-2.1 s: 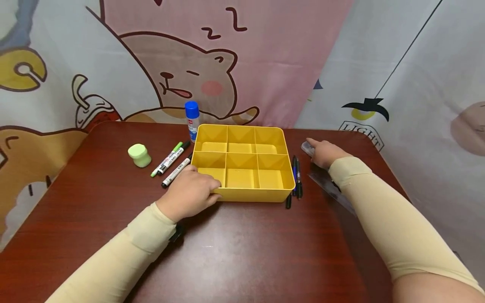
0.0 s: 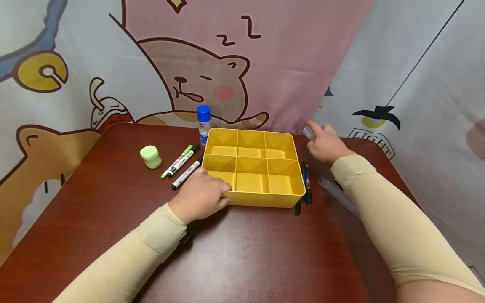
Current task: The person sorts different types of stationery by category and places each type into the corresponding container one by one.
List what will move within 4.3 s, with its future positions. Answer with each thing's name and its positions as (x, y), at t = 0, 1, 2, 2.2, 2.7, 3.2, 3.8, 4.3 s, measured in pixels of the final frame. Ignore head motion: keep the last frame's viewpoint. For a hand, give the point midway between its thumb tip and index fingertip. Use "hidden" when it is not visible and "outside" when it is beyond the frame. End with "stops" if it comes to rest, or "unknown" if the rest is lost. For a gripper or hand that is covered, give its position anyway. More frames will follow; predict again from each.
small clear plastic case: (309, 133) (296, 120) (277, 118) (274, 120) (270, 122) (266, 125) (264, 128) (266, 135)
right hand: (313, 131) (298, 118) (279, 117) (275, 118) (270, 120) (266, 122) (264, 127) (265, 133)

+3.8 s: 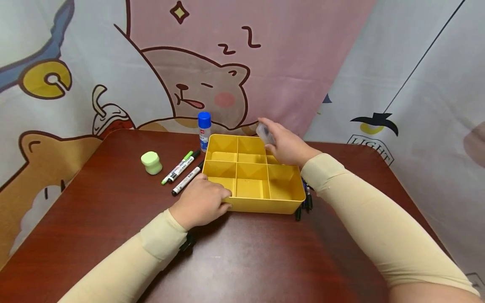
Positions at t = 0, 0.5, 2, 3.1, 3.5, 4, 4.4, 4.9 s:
small clear plastic case: (264, 134) (266, 140) (267, 147) (267, 147) (267, 147) (271, 151) stops
right hand: (264, 132) (265, 139) (267, 146) (266, 145) (267, 145) (283, 139) (313, 147) (318, 169)

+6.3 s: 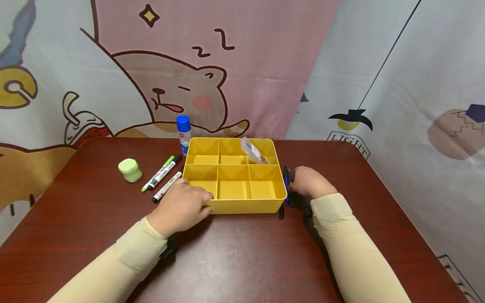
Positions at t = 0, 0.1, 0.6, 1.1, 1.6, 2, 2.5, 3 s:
black pen: (291, 189) (291, 188) (293, 188) (291, 187) (290, 186) (290, 183) (290, 182) (289, 178)

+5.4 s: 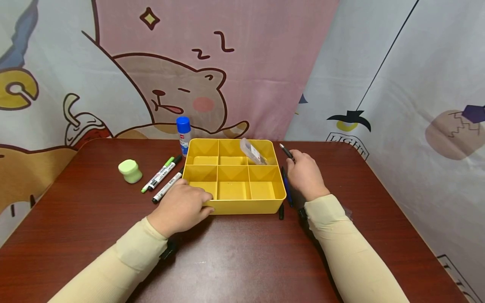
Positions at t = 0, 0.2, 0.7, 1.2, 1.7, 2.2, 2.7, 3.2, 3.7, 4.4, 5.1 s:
black pen: (290, 156) (289, 153) (286, 153) (286, 150) (281, 150) (277, 150) (274, 152) (271, 153) (270, 154) (269, 154) (263, 158)
right hand: (292, 156) (291, 153) (286, 152) (285, 148) (280, 148) (276, 148) (272, 151) (270, 153) (269, 154) (267, 154) (262, 159)

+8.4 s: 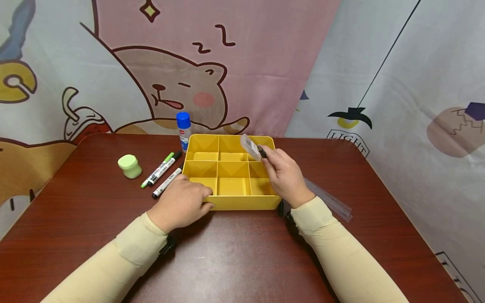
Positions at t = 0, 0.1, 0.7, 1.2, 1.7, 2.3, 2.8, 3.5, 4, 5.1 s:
black pen: (263, 154) (263, 154) (263, 154) (263, 154) (261, 154) (260, 155) (260, 156) (258, 157) (257, 157) (253, 161)
right hand: (263, 153) (262, 153) (262, 154) (262, 154) (262, 156) (260, 157) (259, 158) (258, 158) (257, 158) (255, 161)

